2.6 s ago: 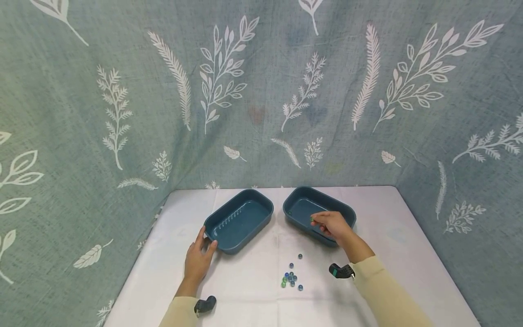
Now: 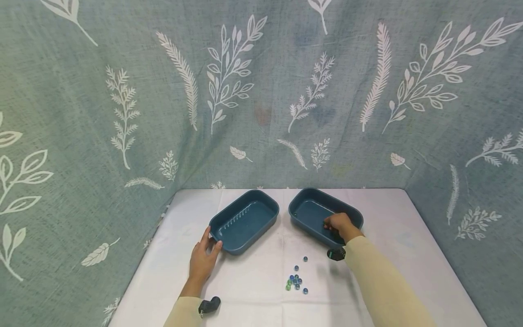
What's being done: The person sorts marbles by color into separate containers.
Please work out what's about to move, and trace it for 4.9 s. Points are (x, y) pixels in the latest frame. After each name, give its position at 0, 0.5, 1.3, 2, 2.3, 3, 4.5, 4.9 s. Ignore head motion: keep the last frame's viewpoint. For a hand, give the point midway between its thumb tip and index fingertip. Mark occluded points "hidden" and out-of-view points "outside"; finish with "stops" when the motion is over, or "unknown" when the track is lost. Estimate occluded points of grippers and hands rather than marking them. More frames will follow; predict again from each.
green glass marble: (324, 225) (324, 225) (322, 226) (306, 218) (299, 215) stops
right hand: (315, 222) (315, 223) (314, 223) (318, 216) (318, 220) (312, 240) (288, 270) (286, 272)

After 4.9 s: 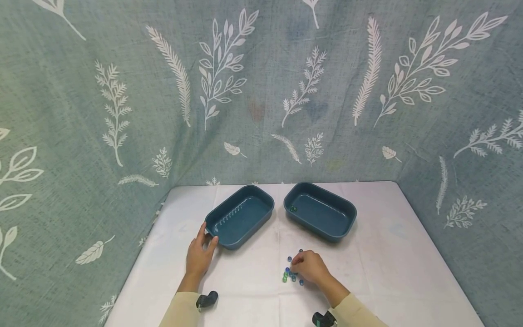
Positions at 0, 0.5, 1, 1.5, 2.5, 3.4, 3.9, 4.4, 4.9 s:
dark green glass marble: (292, 269) (291, 267) (295, 260) (296, 255) (310, 227) (318, 210) (320, 213) (319, 216) (316, 218)
right hand: (281, 265) (281, 263) (284, 259) (286, 254) (301, 226) (308, 209) (309, 212) (308, 214) (306, 217)

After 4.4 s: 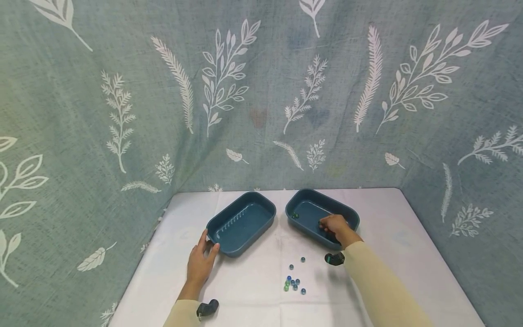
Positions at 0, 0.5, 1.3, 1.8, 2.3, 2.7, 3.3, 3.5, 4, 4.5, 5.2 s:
dark green glass marble: (320, 223) (316, 225) (316, 223) (316, 224) (299, 215) (299, 215) (299, 215) (299, 215) (299, 215) (299, 215) hidden
right hand: (310, 221) (308, 223) (308, 223) (309, 221) (314, 218) (312, 229) (299, 254) (292, 263) (281, 279) (277, 284) (269, 283)

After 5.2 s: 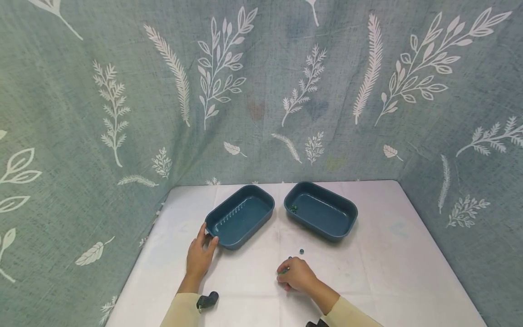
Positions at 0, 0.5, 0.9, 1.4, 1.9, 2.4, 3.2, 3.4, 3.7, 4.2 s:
light green glass marble: (279, 278) (278, 276) (280, 269) (285, 262) (293, 249) (305, 231) (317, 211) stops
right hand: (268, 276) (267, 274) (269, 266) (275, 257) (283, 244) (294, 227) (307, 206) stops

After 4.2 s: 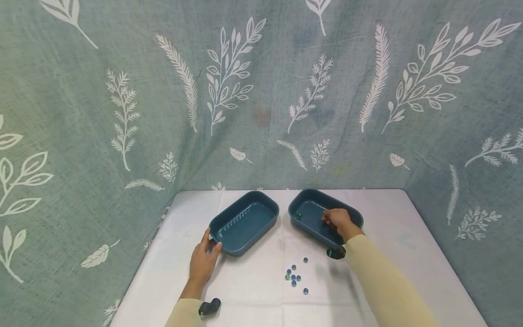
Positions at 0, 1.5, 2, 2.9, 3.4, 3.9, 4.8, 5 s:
light green glass marble: (324, 218) (324, 219) (311, 216) stops
right hand: (314, 213) (317, 219) (318, 218) (318, 218) (312, 227) (307, 241) (287, 265) (282, 269)

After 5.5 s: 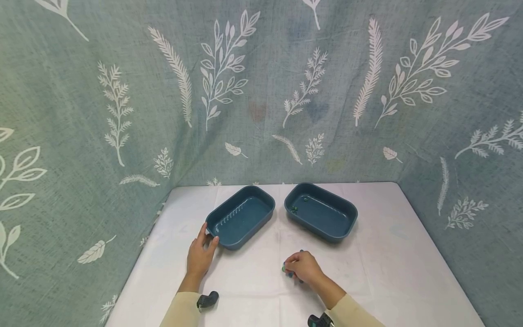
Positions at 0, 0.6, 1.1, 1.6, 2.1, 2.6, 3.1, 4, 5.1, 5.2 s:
light green glass marble: (284, 269) (284, 269) (283, 270) (286, 265) (289, 258) (293, 250) (304, 236) (317, 216) stops
right hand: (275, 264) (274, 266) (274, 270) (276, 263) (279, 254) (283, 247) (294, 233) (307, 213) stops

